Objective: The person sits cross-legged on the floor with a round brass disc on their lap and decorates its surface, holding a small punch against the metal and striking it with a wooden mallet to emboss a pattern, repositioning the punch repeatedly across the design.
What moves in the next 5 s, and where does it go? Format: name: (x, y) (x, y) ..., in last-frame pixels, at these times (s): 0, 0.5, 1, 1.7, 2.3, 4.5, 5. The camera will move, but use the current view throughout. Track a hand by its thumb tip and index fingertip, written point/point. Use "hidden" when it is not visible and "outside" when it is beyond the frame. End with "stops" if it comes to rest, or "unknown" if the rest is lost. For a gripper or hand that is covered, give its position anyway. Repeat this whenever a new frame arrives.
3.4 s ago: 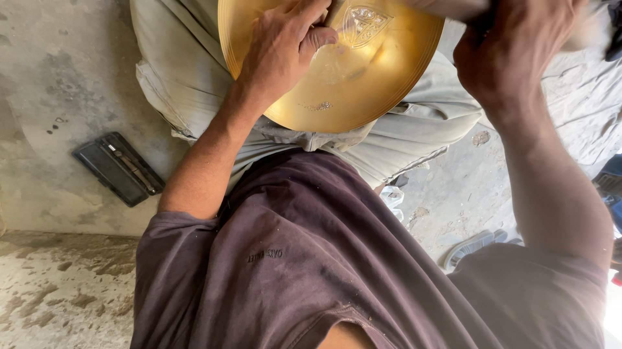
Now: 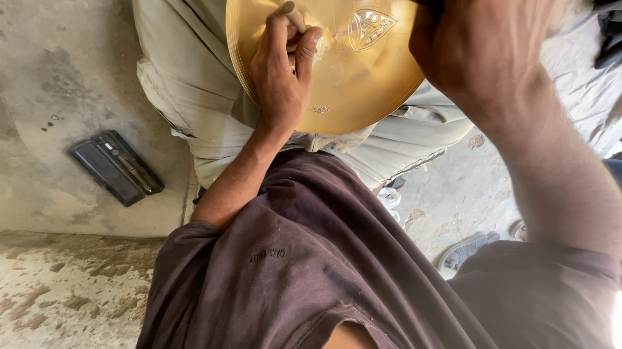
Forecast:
round brass disc: (332, 37) (332, 37) (348, 37) (364, 37) (412, 54) stops
small metal punch: (296, 19) (247, 6) (252, 33) (258, 60) (318, 59) (403, 31) (409, 38)
wooden mallet stick: hidden (489, 34) (449, 146) (456, 139) (455, 129) hidden (500, 87)
left hand: (321, 33)/(302, 25) (268, 11)/(254, 7) outside (276, 60)/(263, 62) (336, 59)/(322, 42) (406, 54)/(417, 7) (403, 61)/(427, 20)

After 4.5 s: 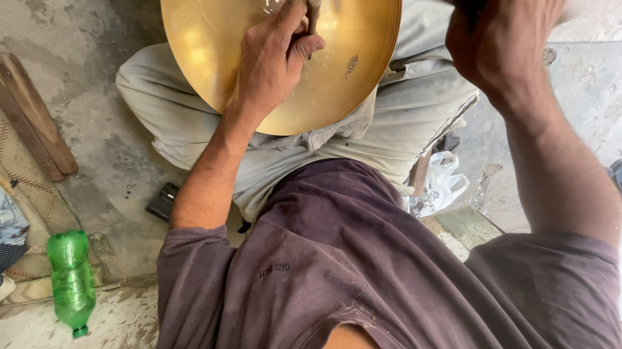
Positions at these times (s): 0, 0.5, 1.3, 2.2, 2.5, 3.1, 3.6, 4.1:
small metal punch: (313, 19) (324, 23) (336, 41) (335, 56) (335, 60) (330, 67) (324, 71) (321, 68)
wooden mallet stick: hidden (469, 19) (460, 46) (462, 72) (430, 71) (420, 67) (430, 69) (433, 63)
left hand: (329, 40)/outside (333, 47)/outside (339, 62)/(339, 28) (333, 75)/(334, 45) (334, 78)/(336, 48) (328, 82)/(329, 57) (324, 88)/(324, 60) (321, 87)/(322, 57)

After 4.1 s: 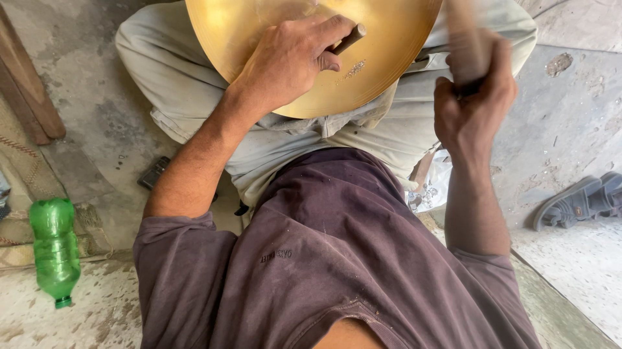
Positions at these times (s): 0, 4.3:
small metal punch: (347, 41) (278, 15)
left hand: (344, 62)/(350, 28) (297, 24)/(271, 0)

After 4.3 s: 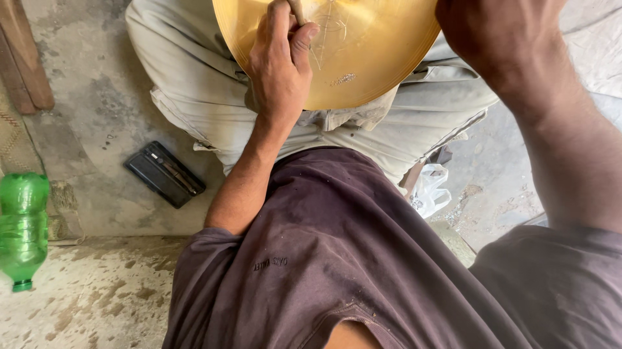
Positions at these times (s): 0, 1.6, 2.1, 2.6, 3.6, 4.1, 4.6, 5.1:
small metal punch: (297, 14) (304, 25) (307, 27) (280, 21) (340, 7) (349, 4) (360, 4) (368, 9)
wooden mallet stick: hidden hidden hidden (450, 23) hidden hidden (490, 16) (485, 24)
left hand: (316, 24)/outside (324, 37)/(300, 19) (327, 42)/(305, 22) (300, 26)/(287, 21) (355, 7)/outside (360, 10)/outside (367, 19)/outside (364, 30)/(359, 8)

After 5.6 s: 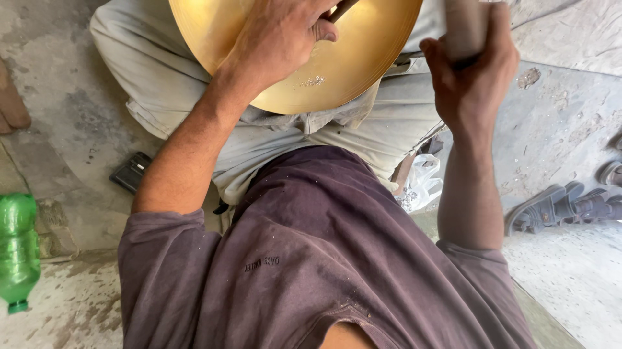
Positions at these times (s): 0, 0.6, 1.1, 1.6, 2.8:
small metal punch: (341, 10) (343, 16) (340, 22) (340, 25) (255, 7)
wooden mallet stick: (465, 29) (434, 42) (422, 38) (421, 39) (465, 31)
left hand: (336, 31)/(331, 10) (338, 35)/(342, 11) (330, 38)/(338, 11) (332, 42)/(337, 18) outside
right hand: (425, 47)/(460, 27) (421, 58)/(451, 47) (420, 57)/(447, 49) (413, 62)/(444, 48) (418, 75)/(455, 57)

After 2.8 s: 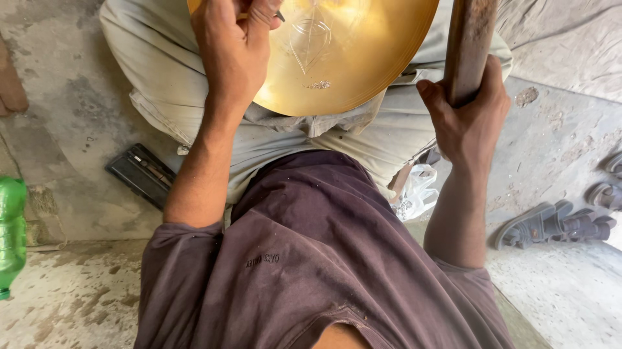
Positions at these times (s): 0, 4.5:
wooden mallet stick: (470, 48) (476, 87)
right hand: (423, 87)/(460, 73) (438, 116)/(461, 98)

